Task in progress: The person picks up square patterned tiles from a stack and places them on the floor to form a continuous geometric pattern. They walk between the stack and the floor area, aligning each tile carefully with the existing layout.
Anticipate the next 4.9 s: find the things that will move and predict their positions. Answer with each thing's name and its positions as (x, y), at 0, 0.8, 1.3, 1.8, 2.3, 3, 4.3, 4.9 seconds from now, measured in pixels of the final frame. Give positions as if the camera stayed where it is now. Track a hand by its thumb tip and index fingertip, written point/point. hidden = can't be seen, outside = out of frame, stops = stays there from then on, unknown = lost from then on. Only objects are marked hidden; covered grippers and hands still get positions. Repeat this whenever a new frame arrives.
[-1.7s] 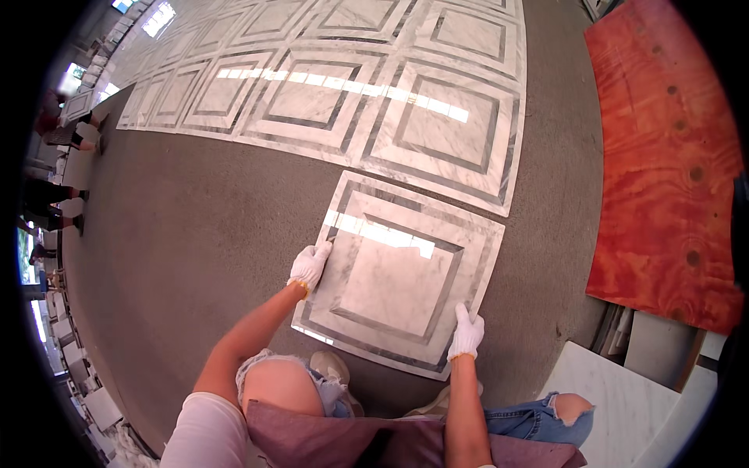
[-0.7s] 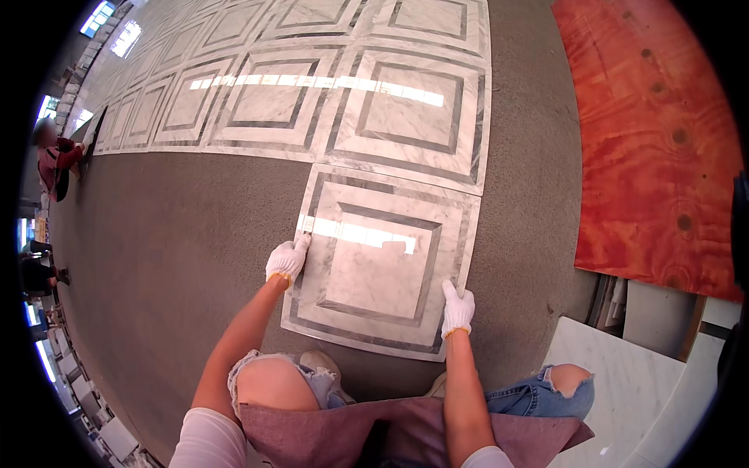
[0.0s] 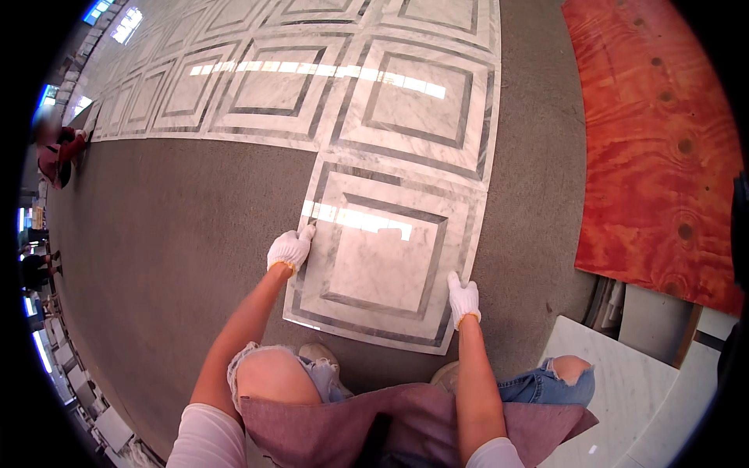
left hand: (311, 227)/(297, 242) (307, 232)/(297, 234) (305, 233)/(292, 215) (311, 235)/(297, 219) (313, 233)/(299, 217) (317, 233)/(302, 219) (312, 265)/(292, 235) (315, 281)/(295, 249)
right hand: (451, 274)/(460, 283) (456, 267)/(470, 283) (457, 268)/(471, 283) (456, 265)/(468, 282) (457, 265)/(470, 282) (438, 227)/(460, 238) (469, 255)/(477, 246) (467, 258)/(479, 249)

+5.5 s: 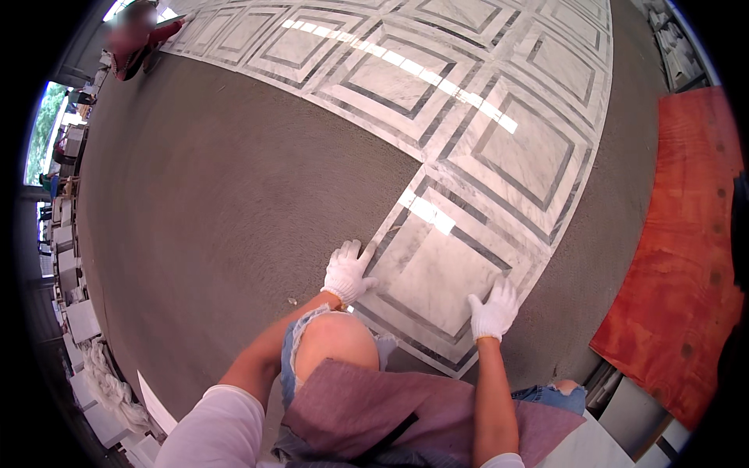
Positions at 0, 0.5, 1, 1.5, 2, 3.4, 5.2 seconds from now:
left hand: (375, 284)/(372, 243) (375, 284)/(375, 242) (386, 278)/(380, 237) outside unknown
right hand: (476, 299)/(507, 277) (459, 308)/(492, 279) (489, 296)/(506, 275) unknown

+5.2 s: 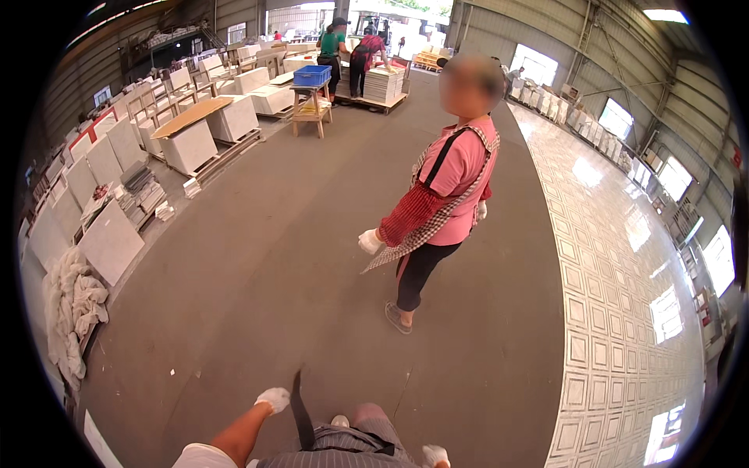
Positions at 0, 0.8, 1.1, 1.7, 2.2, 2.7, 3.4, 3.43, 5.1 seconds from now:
left hand: (278, 402)/(279, 400) (267, 248)/(267, 249) (297, 182)/(297, 184) (331, 141)/(330, 145) (361, 109)/(361, 112) (390, 104)/(389, 107) (405, 90)/(403, 92) (404, 92)/(402, 94) (388, 72)/(388, 74)
right hand: (417, 447)/(417, 441) (361, 164)/(361, 167) (389, 226)/(389, 227) (391, 119)/(392, 122) (411, 144)/(411, 147) (427, 112)/(427, 115) (440, 105)/(441, 107) (442, 104)/(443, 106) (399, 69)/(398, 71)

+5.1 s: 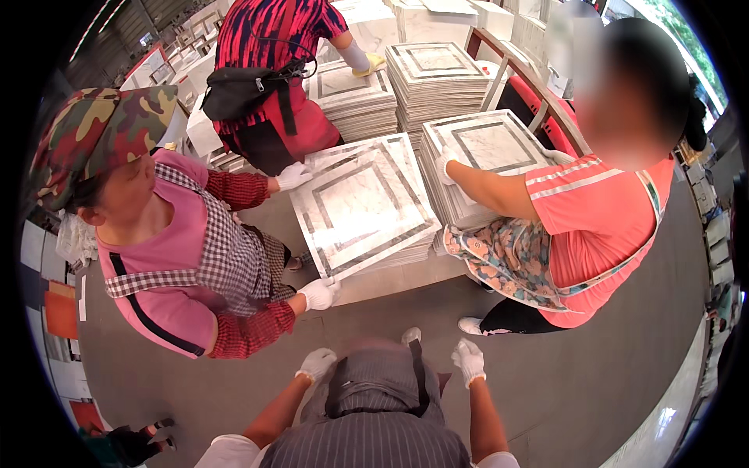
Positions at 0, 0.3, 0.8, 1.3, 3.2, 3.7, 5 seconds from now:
white cardboard separator sheet: hidden hidden (448, 160) (448, 160) (615, 200) (578, 186) hidden
left hand: (332, 360)/(332, 360) (351, 341)/(351, 340) (338, 358)/(337, 356) (376, 352)/(378, 348) (545, 210)/(534, 204) (538, 215)/(523, 213) (428, 88)/(412, 84)
right hand: (460, 346)/(458, 343) (459, 400)/(454, 399) (457, 387)/(459, 380) (505, 360)/(505, 349) (618, 228)/(622, 227) (592, 197)/(596, 201) (487, 79)/(491, 77)

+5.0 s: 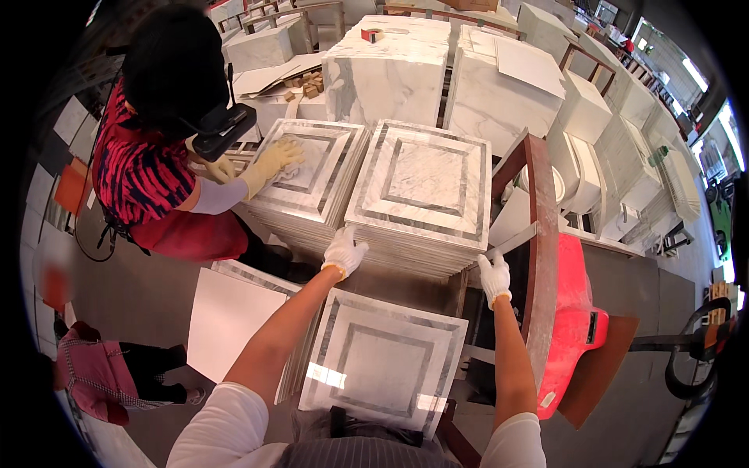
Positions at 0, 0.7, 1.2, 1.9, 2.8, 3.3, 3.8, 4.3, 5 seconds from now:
square marble tile with gray frames: (425, 178) (425, 183) (427, 186) (384, 274) (345, 463) (350, 452) (354, 418) (408, 396) (400, 390)
white cardboard separator sheet: hidden hidden hidden hidden hidden (355, 445) (371, 434) outside outside
left hand: (364, 245)/(354, 227) (361, 212)/(344, 207) (365, 212)/(361, 220) (326, 326)/(333, 324) (271, 444)/(277, 442) (233, 405)/(233, 385) (334, 455)/(326, 398) (328, 394)/(311, 373) (322, 392)/(309, 371)
right hand: (479, 258)/(497, 250) (472, 251)/(480, 254) (493, 229)/(491, 240) (508, 324)/(503, 314) outside/(465, 467) (505, 432)/(490, 422) (502, 436)/(497, 403) outside unknown

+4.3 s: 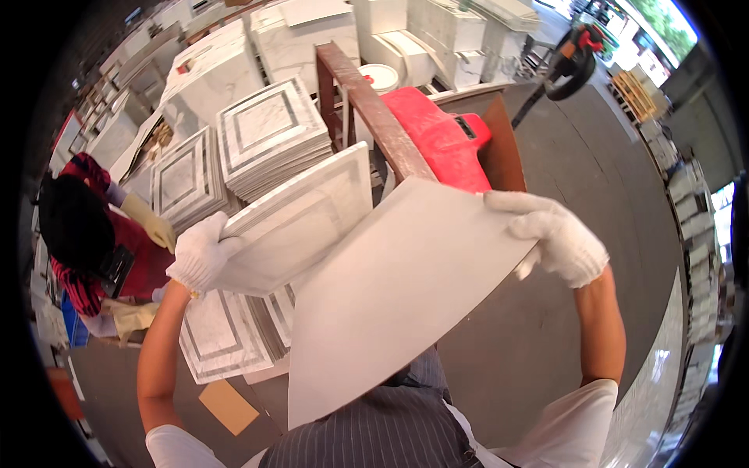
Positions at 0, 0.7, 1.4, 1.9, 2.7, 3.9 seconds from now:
square marble tile with gray frames: (302, 219) (299, 226) (309, 227) (315, 247) (317, 267) (288, 404)
white cardboard separator sheet: (392, 287) (598, 257) (559, 261) (531, 243) hidden hidden
left hand: (239, 242)/(221, 233) (234, 242)/(219, 233) (230, 263)/(222, 254) (242, 293)/(231, 284) (217, 295)/(205, 280) (277, 453)/(286, 448)
right hand: (521, 220)/(495, 201) (658, 333)/(670, 309) (591, 298)/(603, 283) (529, 266)/(541, 258) (406, 193)/(373, 225) (350, 371)/(323, 348)

